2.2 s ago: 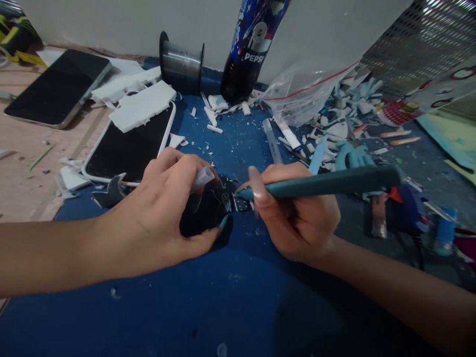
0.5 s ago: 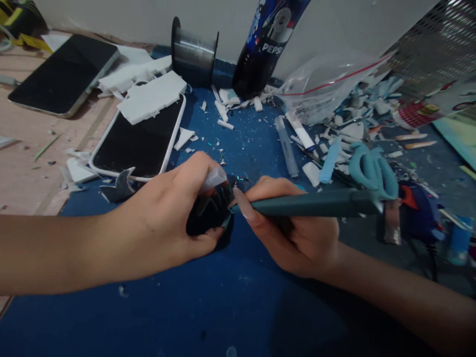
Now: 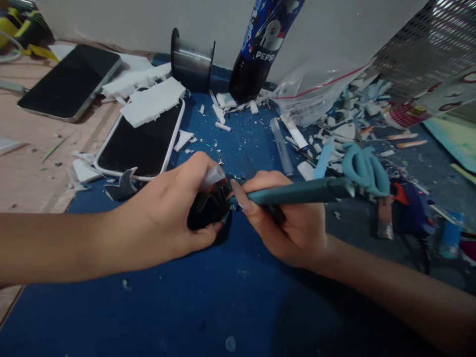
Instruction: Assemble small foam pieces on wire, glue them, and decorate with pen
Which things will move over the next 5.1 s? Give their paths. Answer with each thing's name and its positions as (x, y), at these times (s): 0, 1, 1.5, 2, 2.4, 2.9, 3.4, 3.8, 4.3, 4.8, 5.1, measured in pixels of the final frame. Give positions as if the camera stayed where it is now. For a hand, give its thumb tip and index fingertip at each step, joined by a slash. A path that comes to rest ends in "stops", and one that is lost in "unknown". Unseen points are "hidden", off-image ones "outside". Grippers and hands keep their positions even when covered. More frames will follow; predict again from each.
teal marker pen: (293, 193) (287, 205) (291, 211) (305, 205) (294, 200) (296, 197) (298, 192) (301, 197) (302, 200) (300, 195) (303, 196)
right hand: (242, 200)/(238, 205) (239, 212)/(236, 219) (234, 219)/(231, 221) (239, 211)/(239, 218) (237, 208)/(236, 213) (239, 207)/(237, 210) (241, 200)/(241, 207) (242, 205)/(242, 211) (241, 208)/(246, 217) (242, 204)/(246, 214) (243, 204)/(245, 213)

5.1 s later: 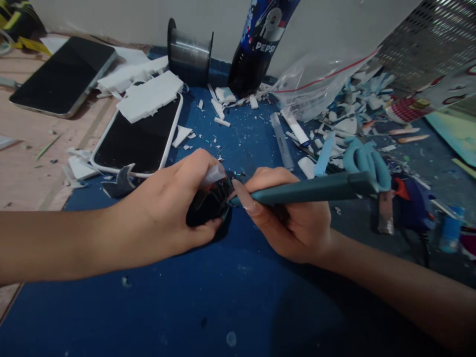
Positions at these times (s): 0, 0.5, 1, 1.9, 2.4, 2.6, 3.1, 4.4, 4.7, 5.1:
teal marker pen: (305, 190) (302, 195) (305, 201) (300, 190) (326, 181) (314, 181) (313, 184) (313, 182) (311, 183) (299, 184)
right hand: (243, 200)/(245, 209) (240, 203)/(247, 216) (240, 208)/(248, 218) (243, 200)/(250, 211) (253, 189)/(258, 200) (249, 190)/(253, 201) (246, 194)/(250, 203) (247, 191)/(247, 198) (245, 192)/(246, 200) (244, 194)/(246, 204)

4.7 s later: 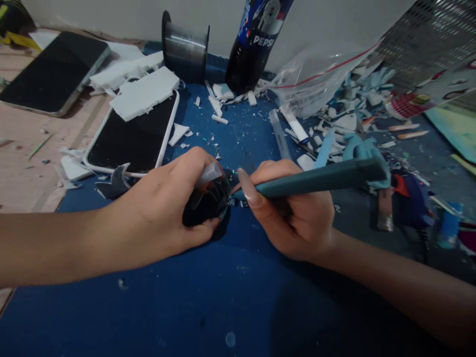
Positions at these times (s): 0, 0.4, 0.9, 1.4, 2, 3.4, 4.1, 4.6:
teal marker pen: (311, 180) (298, 182) (307, 181) (304, 181) (305, 177) (298, 183) stops
right hand: (243, 191)/(244, 199) (242, 193)/(244, 203) (241, 189)/(242, 197) (242, 189)/(239, 192) (240, 184)/(237, 188) (241, 189)/(235, 192) (239, 184)/(233, 185) (239, 188)/(233, 190)

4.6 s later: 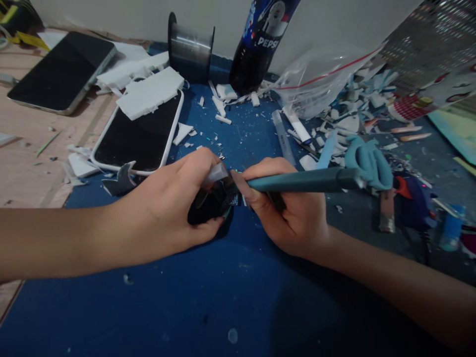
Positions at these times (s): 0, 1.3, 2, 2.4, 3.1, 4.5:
teal marker pen: (300, 181) (298, 184) (297, 182) (300, 183) (294, 184) (320, 174)
right hand: (243, 188)/(237, 189) (242, 189)/(235, 189) (242, 185)/(233, 185) (243, 188)/(234, 187) (241, 185)/(233, 184) (258, 182)/(258, 193)

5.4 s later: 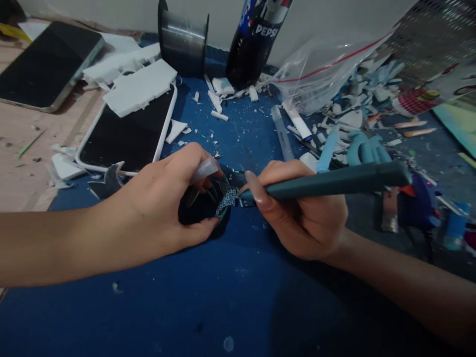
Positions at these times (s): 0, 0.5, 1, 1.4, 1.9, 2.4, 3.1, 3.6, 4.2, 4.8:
teal marker pen: (324, 183) (329, 189) (327, 193) (326, 188) (333, 190) (339, 198) (337, 196) (328, 180) (335, 179) (319, 175)
right hand: (252, 192)/(253, 203) (250, 197)/(259, 214) (250, 200)/(265, 223) (246, 196)/(249, 207) (248, 196)/(255, 208) (253, 202)/(257, 218) (249, 199)/(252, 208) (252, 189)/(249, 195) (254, 187)/(251, 195) (252, 184)/(251, 191)

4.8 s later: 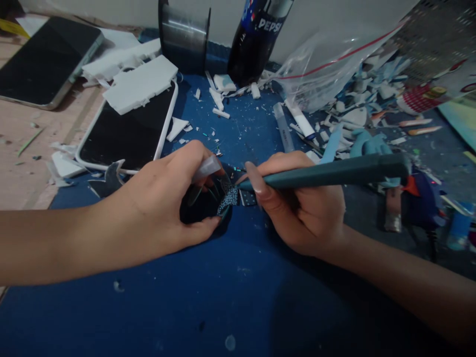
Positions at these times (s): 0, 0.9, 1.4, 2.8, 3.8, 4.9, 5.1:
teal marker pen: (324, 174) (332, 176) (329, 179) (335, 181) (341, 182) (332, 186) (347, 188)
right hand: (255, 182)/(253, 190) (253, 187)/(253, 192) (253, 187)/(251, 193) (250, 188)/(251, 200) (254, 188)/(256, 200) (254, 196)/(260, 211) (256, 197)/(265, 215)

